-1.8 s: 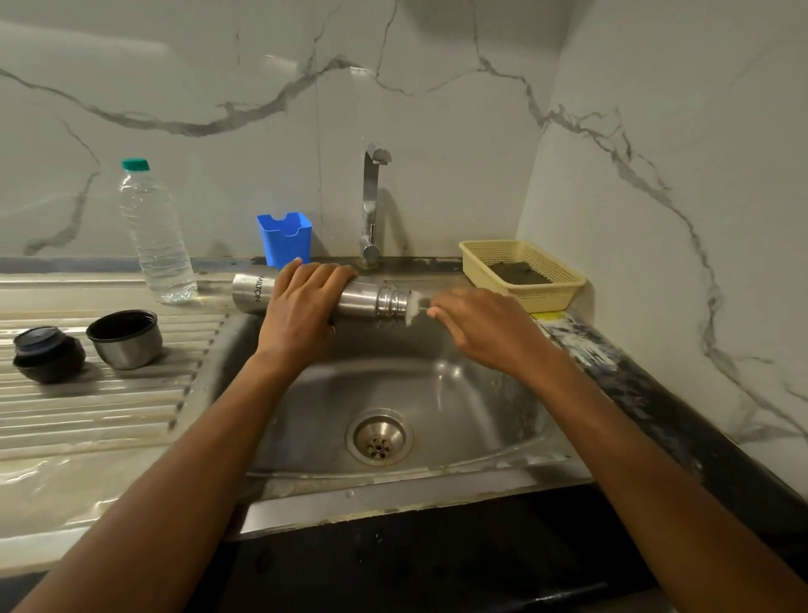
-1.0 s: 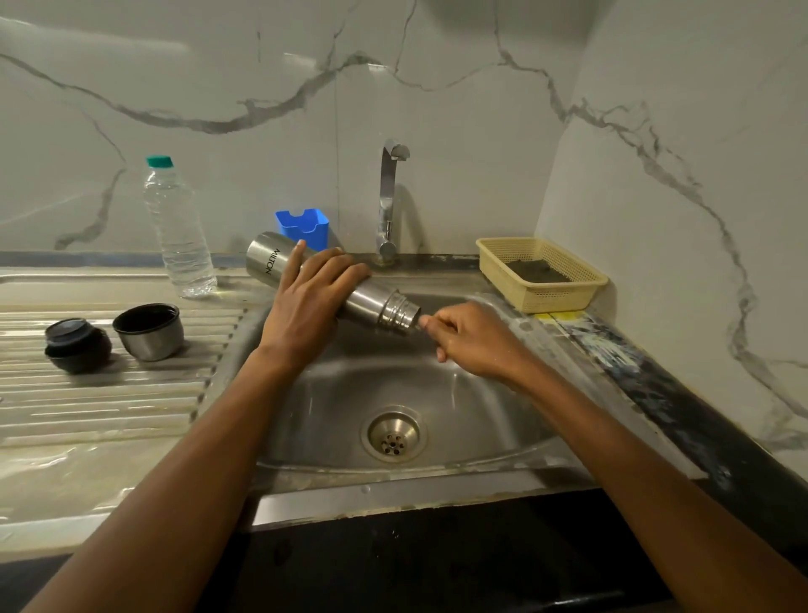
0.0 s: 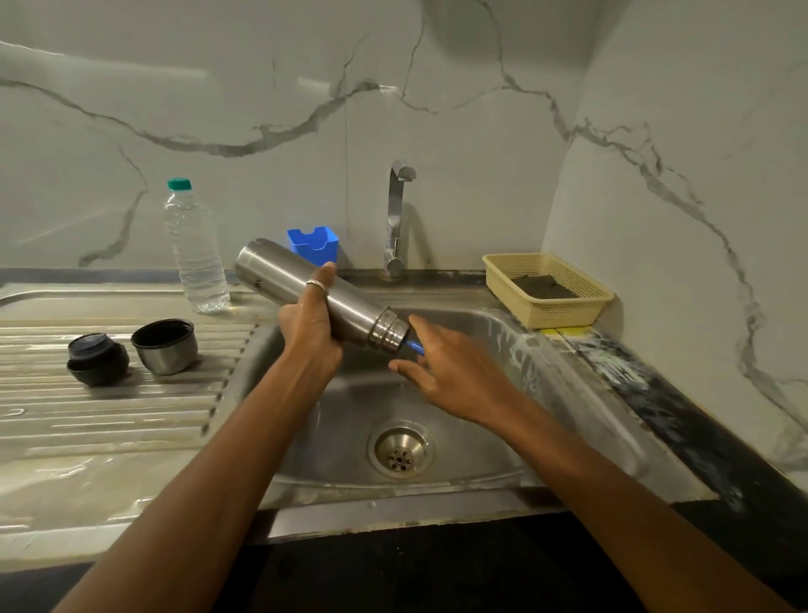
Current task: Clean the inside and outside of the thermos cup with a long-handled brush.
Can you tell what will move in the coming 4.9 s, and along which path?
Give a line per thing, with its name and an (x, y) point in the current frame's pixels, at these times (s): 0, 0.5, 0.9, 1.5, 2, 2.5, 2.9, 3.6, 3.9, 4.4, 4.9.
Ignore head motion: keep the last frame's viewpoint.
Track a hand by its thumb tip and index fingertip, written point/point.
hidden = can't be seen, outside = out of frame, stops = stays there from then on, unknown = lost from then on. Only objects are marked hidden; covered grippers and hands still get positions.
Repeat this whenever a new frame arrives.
stainless steel thermos: (319, 293) (307, 284) (313, 289) (315, 287) (314, 285) (290, 276) (300, 282) (292, 276) (271, 256) (301, 275) (275, 262)
blue and white bottle brush: (414, 346) (398, 324) (413, 340) (409, 331) (398, 339) (410, 327) (400, 330) (401, 332) (425, 333) (445, 357) (437, 329)
left hand: (341, 270)/(329, 287) (323, 260)/(313, 274) (330, 265)/(319, 279) (330, 264)/(319, 278) (329, 262)/(318, 277) (308, 254)/(300, 271) (312, 259)/(303, 276) (302, 254)/(296, 271) (290, 233)/(283, 250) (317, 253)/(303, 270) (289, 236)/(280, 254)
right hand: (393, 360)/(403, 326) (411, 336)/(419, 343) (413, 349)/(429, 340) (411, 339)/(427, 349) (402, 339)/(414, 359) (416, 335)/(424, 346) (402, 337)/(413, 350) (406, 336)/(414, 356) (439, 334)/(432, 358) (402, 346)/(404, 316) (432, 332)/(421, 333)

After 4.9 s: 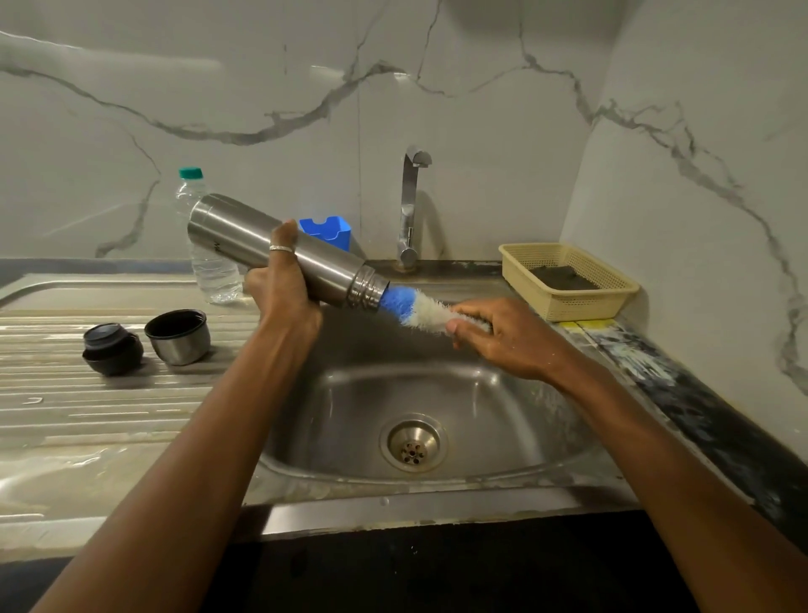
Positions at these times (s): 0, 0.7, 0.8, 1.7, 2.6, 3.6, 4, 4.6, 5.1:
stainless steel thermos: (288, 252) (282, 253) (284, 253) (253, 255) (280, 253) (298, 262) stops
blue and white bottle brush: (454, 321) (463, 311) (464, 317) (491, 320) (460, 317) (433, 324) (436, 313) (435, 321) (426, 342)
left hand: (302, 225)/(293, 243) (293, 224)/(282, 248) (295, 225)/(282, 248) (269, 229)/(253, 251) (292, 234)/(270, 252) (311, 249)/(286, 261) (311, 250)/(287, 255) (321, 237)/(291, 253) (304, 239)/(288, 251)
right hand: (449, 324)/(437, 325) (466, 317)/(450, 291) (465, 317)/(451, 307) (490, 329)/(482, 299) (463, 330)/(459, 286) (428, 336)/(431, 297) (433, 320)/(438, 287) (430, 325)/(434, 297) (415, 351)/(419, 314)

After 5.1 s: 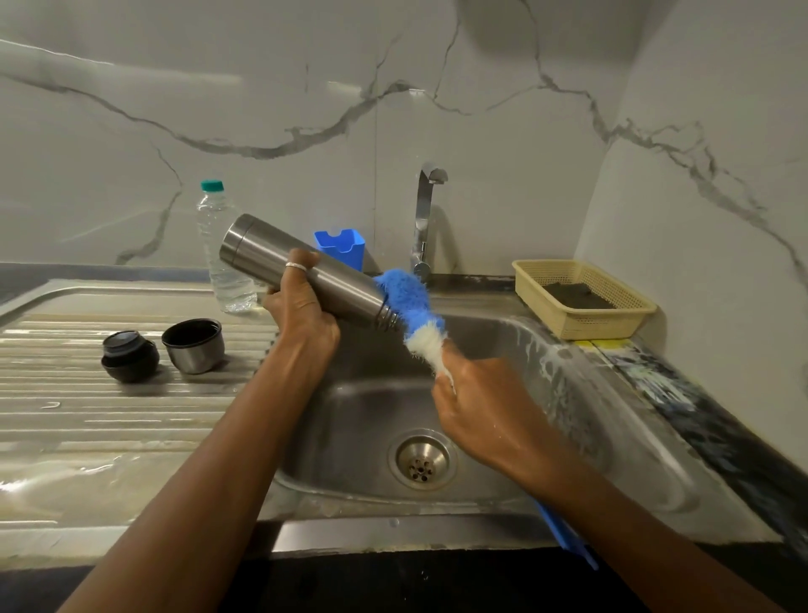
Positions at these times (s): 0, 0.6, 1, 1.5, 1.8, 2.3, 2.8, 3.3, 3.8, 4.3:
blue and white bottle brush: (438, 359) (434, 347) (434, 368) (429, 344) (432, 346) (436, 362) (426, 361) stops
left hand: (319, 253)/(303, 264) (317, 253)/(301, 261) (322, 241)/(314, 258) (313, 237)/(304, 260) (302, 237)/(313, 255) (313, 239)/(308, 264) (287, 241)/(303, 264) (270, 251)/(293, 268) (302, 237)/(311, 265) (298, 244)/(316, 268)
right hand: (427, 367)/(431, 330) (423, 350)/(428, 331) (421, 374)/(426, 362) (422, 346)/(428, 339) (425, 348)/(431, 340) (432, 368)/(427, 360) (423, 372)/(412, 341) (419, 380)/(409, 345) (423, 377)/(412, 336) (422, 379)/(414, 334)

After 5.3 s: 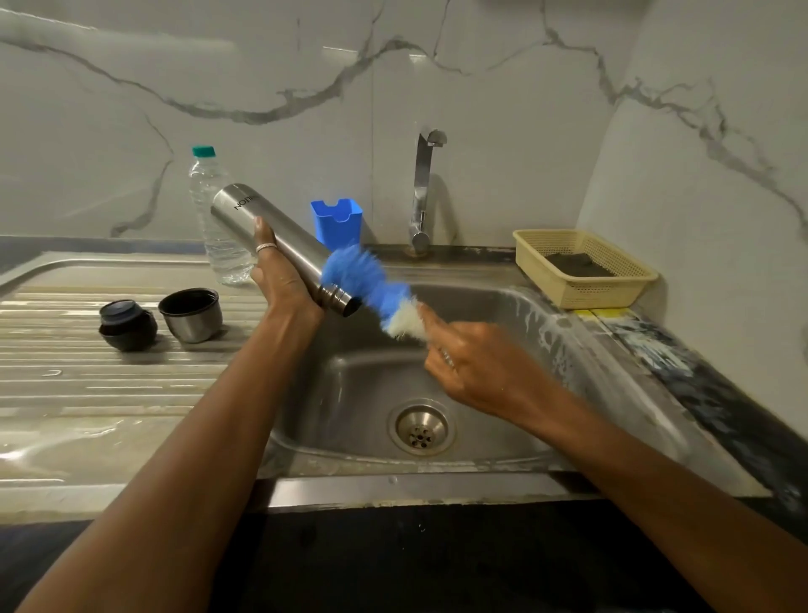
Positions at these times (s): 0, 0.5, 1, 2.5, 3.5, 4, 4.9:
stainless steel thermos: (285, 246) (277, 242) (269, 238) (276, 245) (343, 243) (322, 240) (349, 259)
blue and white bottle brush: (419, 329) (412, 334) (412, 331) (409, 326) (413, 295) (423, 308) (437, 317)
left hand: (267, 216)/(289, 251) (259, 217)/(305, 238) (266, 214)/(300, 238) (251, 225)/(293, 241) (332, 211)/(360, 228) (312, 202)/(360, 228) (336, 225)/(366, 256)
right hand: (429, 343)/(416, 300) (422, 349)/(410, 304) (424, 343)/(412, 299) (418, 341)/(405, 296) (420, 315)/(416, 266) (433, 326)/(423, 277) (452, 335)/(435, 288)

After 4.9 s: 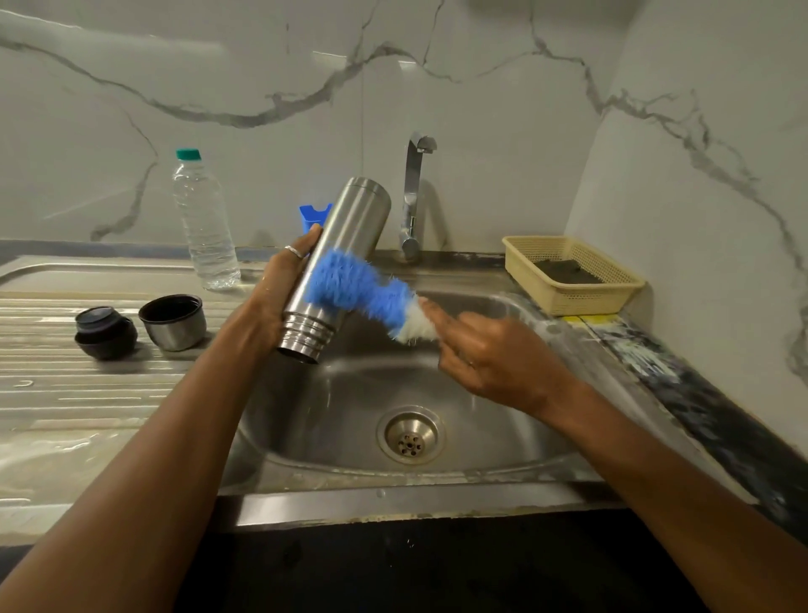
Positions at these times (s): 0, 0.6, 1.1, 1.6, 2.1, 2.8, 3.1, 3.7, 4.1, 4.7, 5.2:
stainless steel thermos: (338, 265) (349, 277) (350, 291) (345, 294) (341, 300) (342, 294) (338, 302) stops
blue and white bottle brush: (427, 325) (450, 274) (445, 287) (444, 291) (442, 301) (421, 350) (433, 312) (414, 353) (423, 343) (426, 320) (438, 299)
left hand: (324, 232)/(356, 263) (347, 239)/(368, 266) (344, 253)/(370, 276) (350, 250)/(368, 276) (357, 244)/(368, 278) (341, 266)/(347, 281) (342, 252)/(363, 290) (340, 260)/(348, 280) (336, 261)/(344, 284) (333, 262)/(352, 293) (340, 252)/(352, 279)
right hand: (442, 343)/(426, 296) (456, 291)/(455, 244) (457, 307)/(450, 259) (453, 310)/(446, 262) (455, 319)/(447, 272) (439, 366)/(416, 318) (443, 331)/(433, 284) (428, 372)/(403, 322) (435, 362)/(415, 312) (438, 336)/(425, 288) (445, 316)/(440, 270)

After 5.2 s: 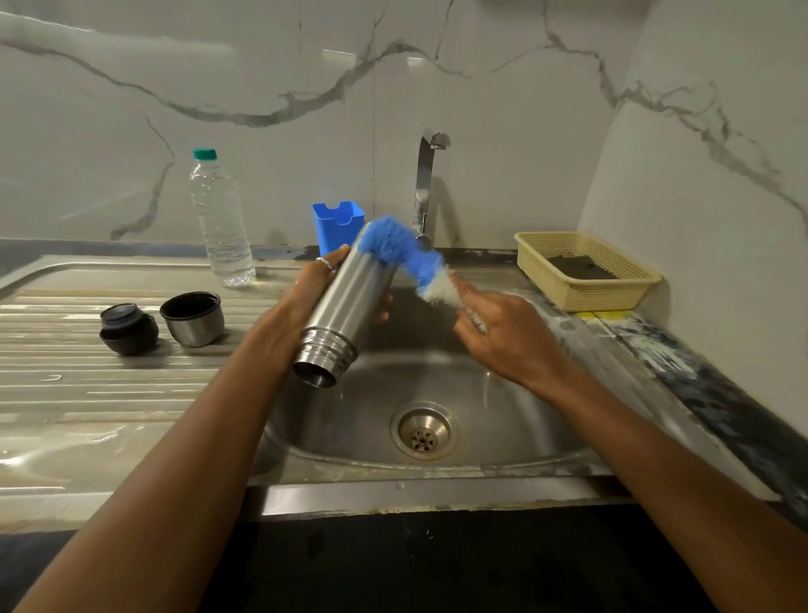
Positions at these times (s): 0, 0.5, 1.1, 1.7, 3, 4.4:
blue and white bottle brush: (452, 294) (451, 302) (434, 330) (451, 290) (439, 308) (441, 327)
left hand: (354, 249)/(365, 275) (348, 240)/(368, 275) (334, 256)/(362, 282) (359, 244)/(367, 278) (340, 245)/(361, 275) (348, 244)/(365, 282)
right hand: (459, 312)/(453, 266) (453, 316)/(445, 273) (447, 346)/(428, 297) (458, 305)/(451, 260) (451, 324)/(439, 276) (450, 344)/(433, 298)

